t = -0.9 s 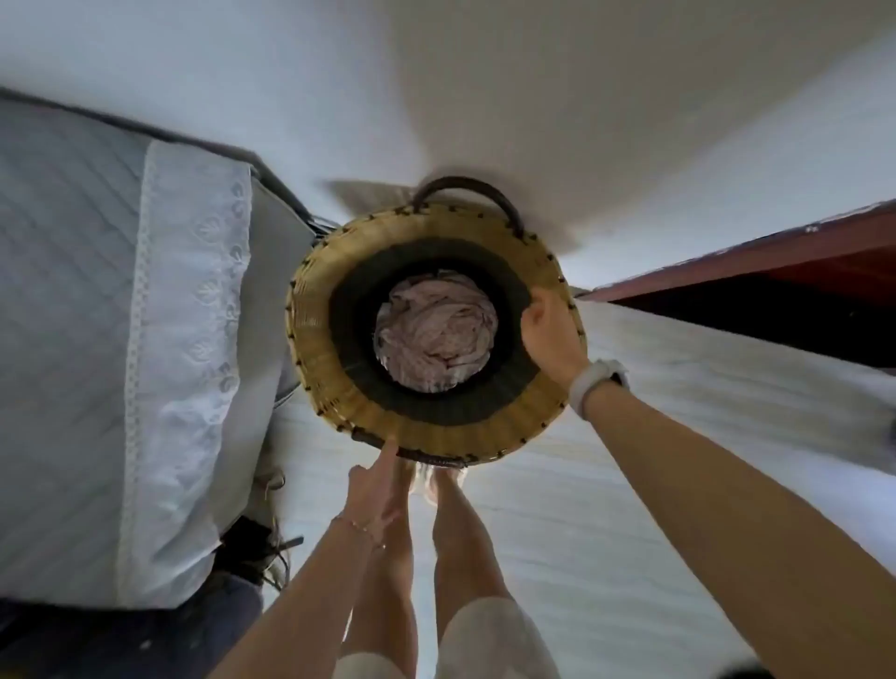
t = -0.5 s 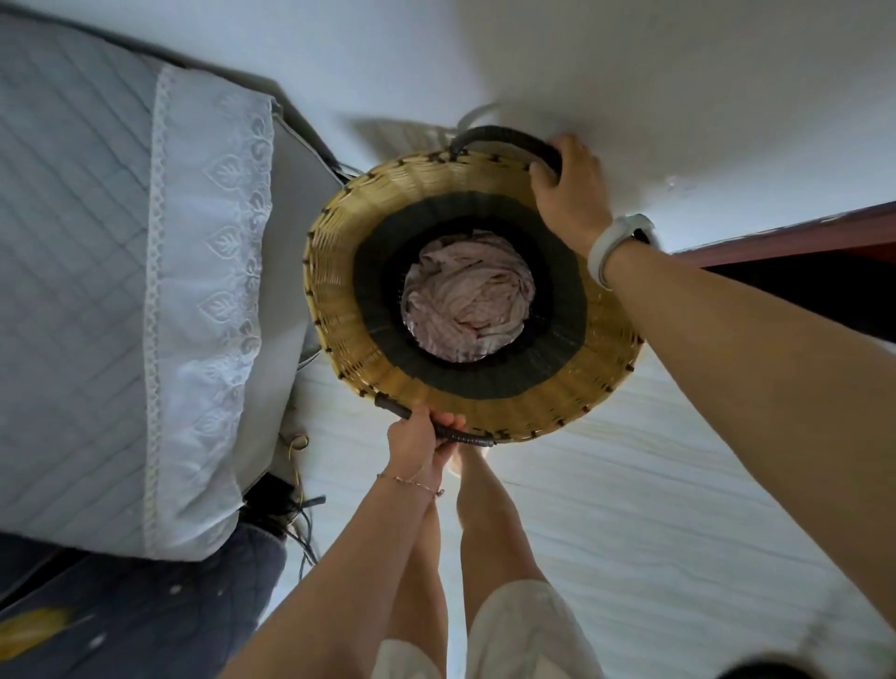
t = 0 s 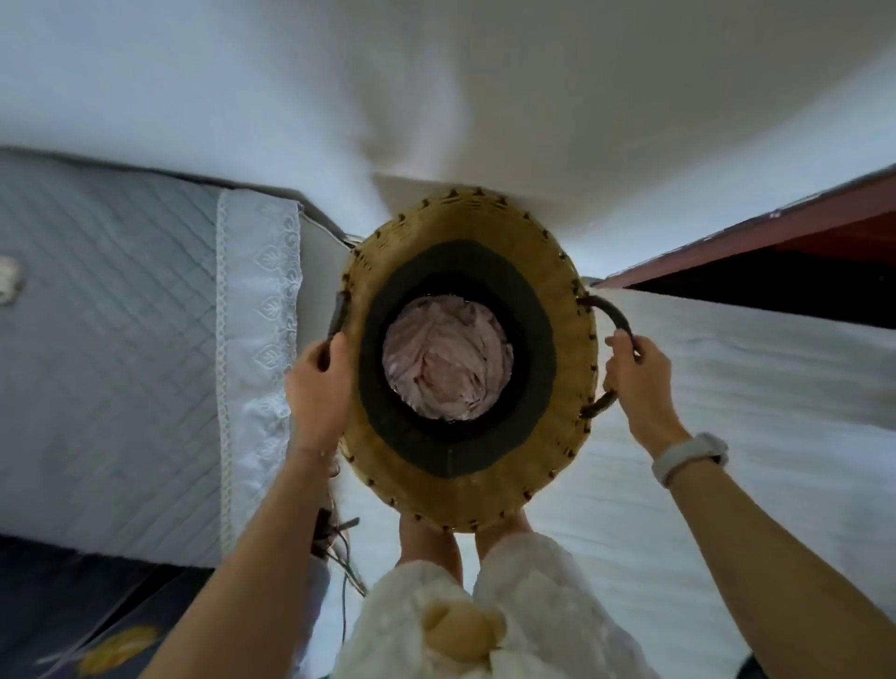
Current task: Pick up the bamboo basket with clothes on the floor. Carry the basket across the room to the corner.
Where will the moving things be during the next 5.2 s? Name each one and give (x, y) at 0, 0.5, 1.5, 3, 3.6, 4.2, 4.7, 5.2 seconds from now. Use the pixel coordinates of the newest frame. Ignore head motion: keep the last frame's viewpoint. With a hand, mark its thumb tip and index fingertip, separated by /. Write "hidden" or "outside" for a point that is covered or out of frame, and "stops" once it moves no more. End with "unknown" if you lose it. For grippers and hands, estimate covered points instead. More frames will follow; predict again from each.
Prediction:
woven bamboo basket with pink clothes: (465, 358) (576, 452) outside outside outside outside outside outside
left hand: (341, 336)/(350, 367) (490, 316)/(474, 352) outside outside outside outside outside outside
right hand: (613, 328)/(600, 336) (726, 579)/(693, 587) outside outside outside outside outside outside

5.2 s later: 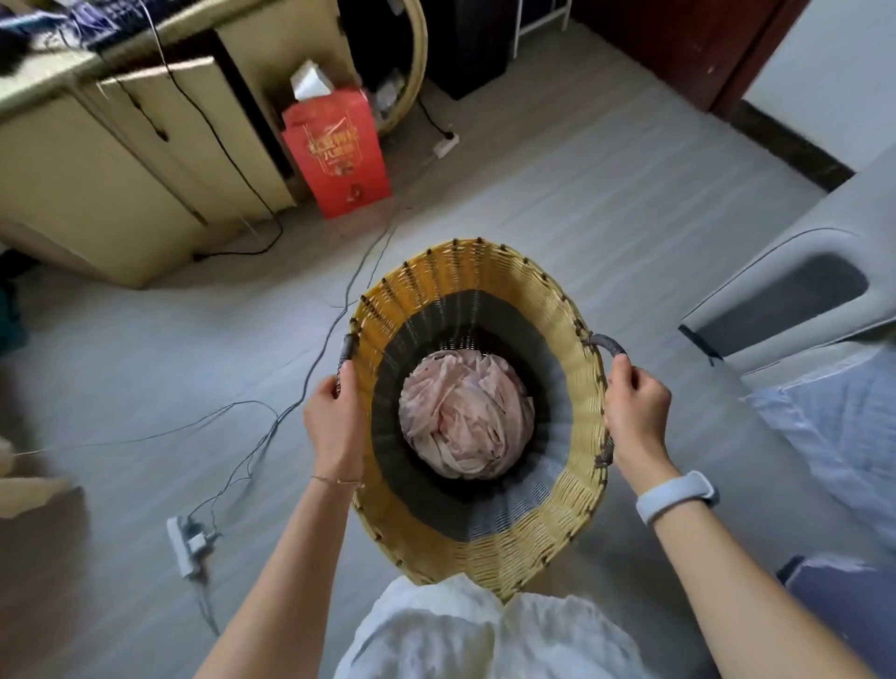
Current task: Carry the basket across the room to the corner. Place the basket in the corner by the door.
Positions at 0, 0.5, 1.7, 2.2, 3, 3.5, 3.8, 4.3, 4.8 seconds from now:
woven bamboo basket with pink clothes: (476, 413) (580, 211) outside outside (847, 23) (852, 27) (850, 37) (825, 77) (820, 64)
left hand: (347, 355)/(365, 388) (465, 165)/(480, 193) outside outside outside/(799, 5) (800, 11)/(799, 21) (798, 13)/(784, 12) (803, 37)/(799, 35) (767, 34)/(753, 41)
right hand: (619, 350)/(620, 389) (697, 151)/(698, 176) outside outside outside/(895, 53) outside outside (855, 113)/(860, 126) (889, 84)/(884, 92)

